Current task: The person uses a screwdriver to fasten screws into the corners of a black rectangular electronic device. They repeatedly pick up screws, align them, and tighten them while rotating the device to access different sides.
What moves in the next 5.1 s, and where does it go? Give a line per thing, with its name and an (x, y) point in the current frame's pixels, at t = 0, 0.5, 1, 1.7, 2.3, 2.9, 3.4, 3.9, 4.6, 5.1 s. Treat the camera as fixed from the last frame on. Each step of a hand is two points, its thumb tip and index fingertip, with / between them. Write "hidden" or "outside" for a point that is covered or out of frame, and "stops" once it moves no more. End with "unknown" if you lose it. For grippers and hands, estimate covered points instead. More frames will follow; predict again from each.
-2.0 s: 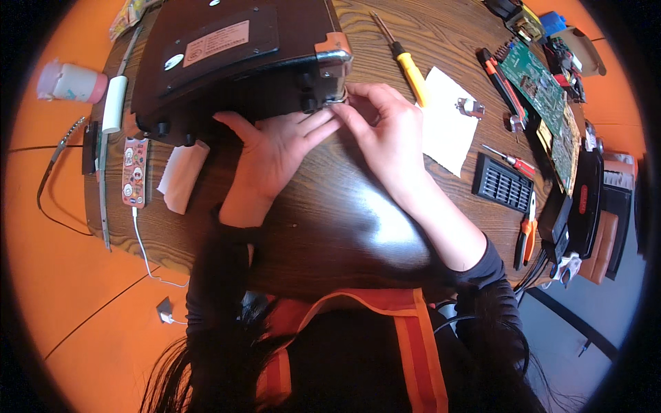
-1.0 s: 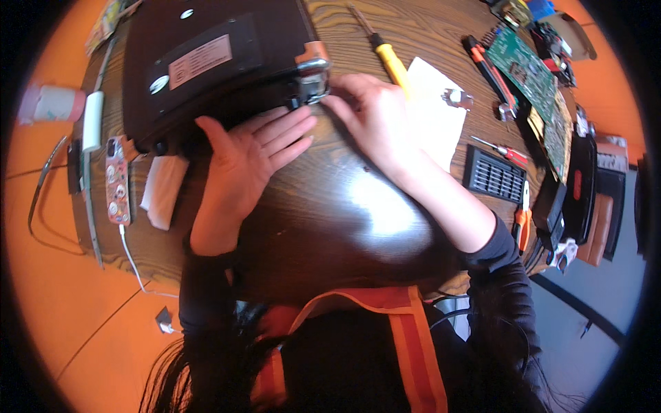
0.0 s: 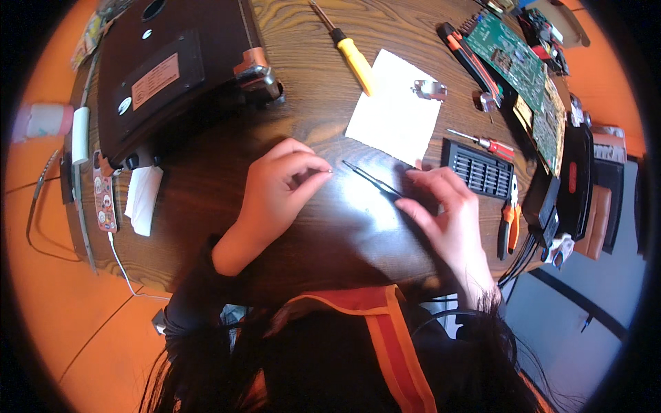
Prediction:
black speaker box: (178, 78) (178, 78) (178, 78) (178, 78) (178, 61) (174, 50) (147, 50) (162, 64) (162, 78) (142, 76)
yellow-handled screwdriver: (344, 43) (344, 43) (407, 127) (355, 43) (306, 15) outside (317, 5) (354, 69) stops
chrome corner protector: (276, 95) (276, 95) (276, 95) (276, 95) (276, 95) (276, 95) (276, 95) (285, 103) (233, 78) (219, 77)
left hand: (328, 173)/(326, 169) (336, 152)/(345, 152) (362, 129)/(358, 120) (173, 162)/(159, 151) (127, 134)/(143, 123) (103, 144)/(139, 116) (98, 148)/(136, 85) (115, 139)/(163, 87) (127, 143)/(164, 75) (104, 144)/(173, 70)
right hand: (404, 199)/(413, 172) (349, 68)/(369, 59) (416, 157)/(419, 150) (342, 56)/(329, 60) (296, 27)/(295, 31) (299, 10)/(294, 16) (317, 14)/(341, 18) (312, 93)/(337, 47) (249, 83)/(270, 49) (235, 80)/(261, 39)

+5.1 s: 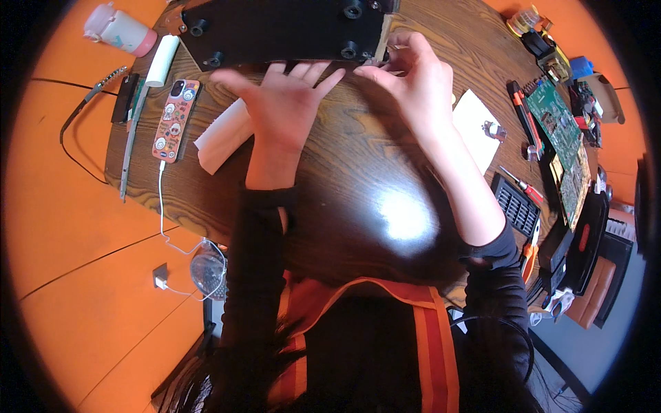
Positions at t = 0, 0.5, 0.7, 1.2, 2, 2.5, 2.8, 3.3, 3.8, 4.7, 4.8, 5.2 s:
black speaker box: (284, 28) (291, 35) (293, 37) (286, 36) (292, 42) (298, 41) (298, 42) (301, 41) (303, 40) (305, 45) (306, 45) (307, 30)
yellow-handled screwdriver: (451, 98) (451, 98) (451, 98) hidden hidden hidden hidden (424, 71) (435, 118) (398, 151) stops
chrome corner protector: (374, 62) (383, 63) (382, 65) (377, 58) (373, 61) (381, 64) (382, 64) (387, 66) (386, 65) (387, 72) stops
left hand: (218, 68)/(297, 37) (326, 47)/(331, 42) (313, 47)/(338, 42) (319, 39)/(345, 36) (328, 43)/(350, 39) (334, 44)/(355, 41) (337, 44)/(357, 41) (341, 45)/(356, 42) (340, 47)/(360, 45) (340, 54)/(362, 53) (341, 55)/(363, 53) (342, 59)/(364, 54)
right hand: (360, 69)/(389, 47) (367, 73)/(390, 57) (368, 76)/(388, 54) (374, 71)/(390, 45) (380, 69)/(395, 51) (386, 68)/(396, 55) (387, 69)/(398, 55) (415, 68)/(431, 55) (435, 150)/(437, 143) (397, 183)/(398, 177) (397, 183)/(398, 178) (407, 176)/(391, 172)

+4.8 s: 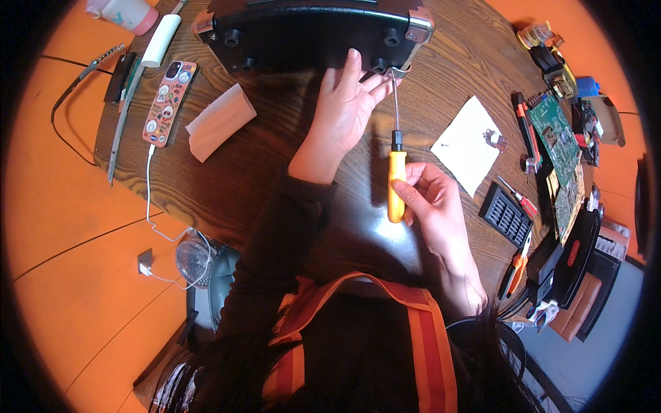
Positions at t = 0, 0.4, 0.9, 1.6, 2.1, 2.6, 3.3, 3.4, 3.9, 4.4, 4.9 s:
black speaker box: (313, 34) (315, 19) (317, 15) (317, 16) (318, 16) (318, 17) (321, 18) (321, 18) (322, 19) (322, 22) (310, 20)
yellow-handled screwdriver: (397, 151) (399, 150) (401, 149) (409, 147) (409, 147) (407, 145) (409, 142) (411, 140) (406, 141) (404, 145) (423, 166)
chrome corner protector: (399, 71) (401, 73) (402, 76) (402, 76) (403, 75) (404, 74) (404, 74) (404, 73) (405, 74) (404, 76) (386, 81)
left hand: (348, 47)/(370, 48) (349, 52)/(371, 49) (353, 55)/(370, 54) (354, 53)/(368, 53) (354, 54)/(367, 54) (354, 53)/(366, 54) (355, 52)/(370, 54) (355, 53)/(372, 55) (352, 54)/(373, 57) (344, 54)/(370, 57) (314, 54)/(346, 45)
right hand: (394, 184)/(395, 179) (406, 179)/(389, 172) (403, 170)/(387, 162) (425, 158)/(399, 157) (425, 155)/(396, 156) (416, 155)/(398, 157) (422, 148)/(398, 150) (430, 145)/(402, 146) (422, 140)/(394, 147) (407, 145)/(387, 151) (447, 166)/(411, 158)

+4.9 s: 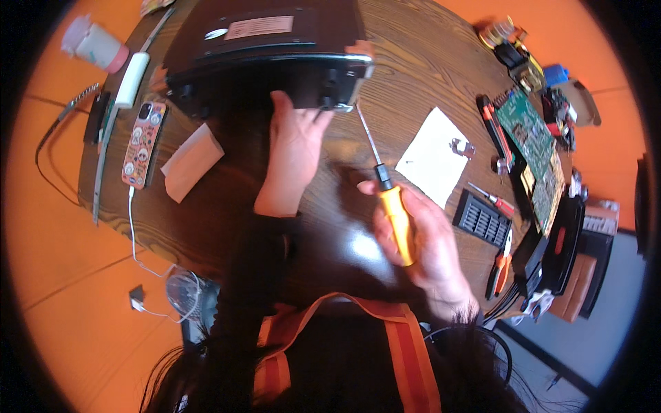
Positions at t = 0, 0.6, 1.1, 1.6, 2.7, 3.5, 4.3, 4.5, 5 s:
black speaker box: (266, 54) (235, 47) (236, 49) (236, 50) (252, 58) (281, 52) (258, 30) (245, 29) (326, 33)
yellow-handled screwdriver: (386, 187) (411, 123) (418, 143) (418, 143) hidden hidden hidden hidden hidden
chrome corner protector: (345, 106) (295, 120) (300, 125) (299, 125) (327, 146) (363, 128) (307, 83) (300, 75) (456, 81)
left hand: (271, 90)/(304, 73) (211, 107)/(238, 84) (208, 104)/(243, 85) (207, 105)/(240, 85) (237, 131)/(271, 112) (263, 116)/(236, 57) (244, 145)/(203, 125) (250, 152)/(213, 133) (214, 133)/(205, 94)
right hand: (408, 185)/(373, 182) (407, 155)/(426, 121) (295, 144)/(310, 118) (294, 141)/(310, 119) (302, 157)/(344, 69) (361, 124)/(387, 67) (288, 122)/(315, 52) (290, 113)/(308, 48) (432, 112)/(449, 42)

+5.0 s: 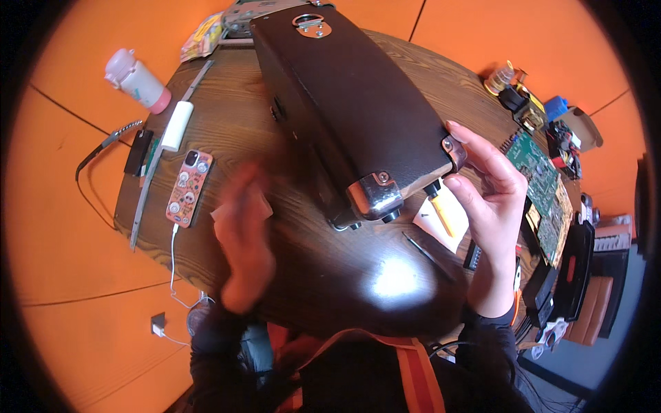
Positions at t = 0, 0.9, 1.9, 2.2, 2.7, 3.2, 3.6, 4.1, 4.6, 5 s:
black speaker box: (356, 114) (327, 139) (331, 143) stops
yellow-handled screwdriver: hidden hidden (465, 205) (525, 216) (532, 220) (507, 244) (493, 253) (488, 248) (482, 248) (553, 232)
chrome corner protector: (454, 153) (426, 185) (456, 202) stops
small dark screw: (424, 216) (424, 216) (424, 216) (427, 214) (431, 211) (435, 207) (441, 215) (438, 207) (437, 201) (519, 172)
left hand: (267, 191)/(257, 157) (234, 28)/(272, 22) (342, 284)/(317, 282) (421, 231)/(427, 223) (406, 216)/(414, 209) (429, 199)/(435, 203) (431, 204)/(438, 208) (430, 203)/(434, 203) (433, 201)/(437, 192) (450, 294)/(461, 275)
right hand: (435, 181)/(448, 123) (467, 210)/(470, 170) (465, 232)/(468, 223) (508, 239)/(510, 228) (518, 245)/(518, 235) (524, 269)/(521, 250) (519, 274)/(508, 256) (506, 276)/(499, 254) (494, 282)/(492, 255) (573, 262)/(559, 232)

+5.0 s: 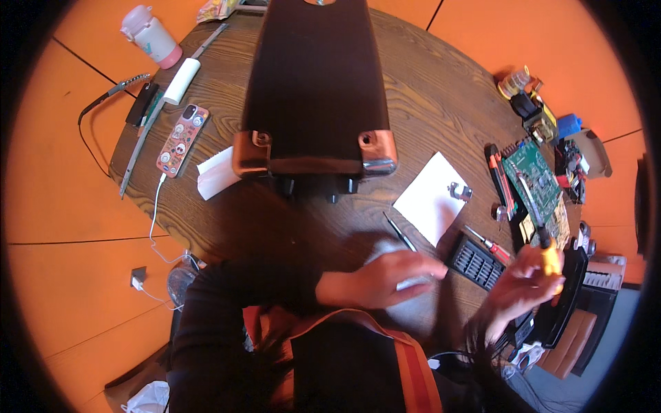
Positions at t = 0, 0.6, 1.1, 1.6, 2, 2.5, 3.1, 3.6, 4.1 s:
yellow-handled screwdriver: (545, 242) (574, 197) (555, 169) (575, 133) (566, 104) (568, 111) (573, 116) (577, 129) (567, 114)
small dark screw: (518, 173) (432, 179) (407, 167) (436, 168) stops
left hand: (425, 288)/(439, 270) (410, 304)/(424, 294) stops

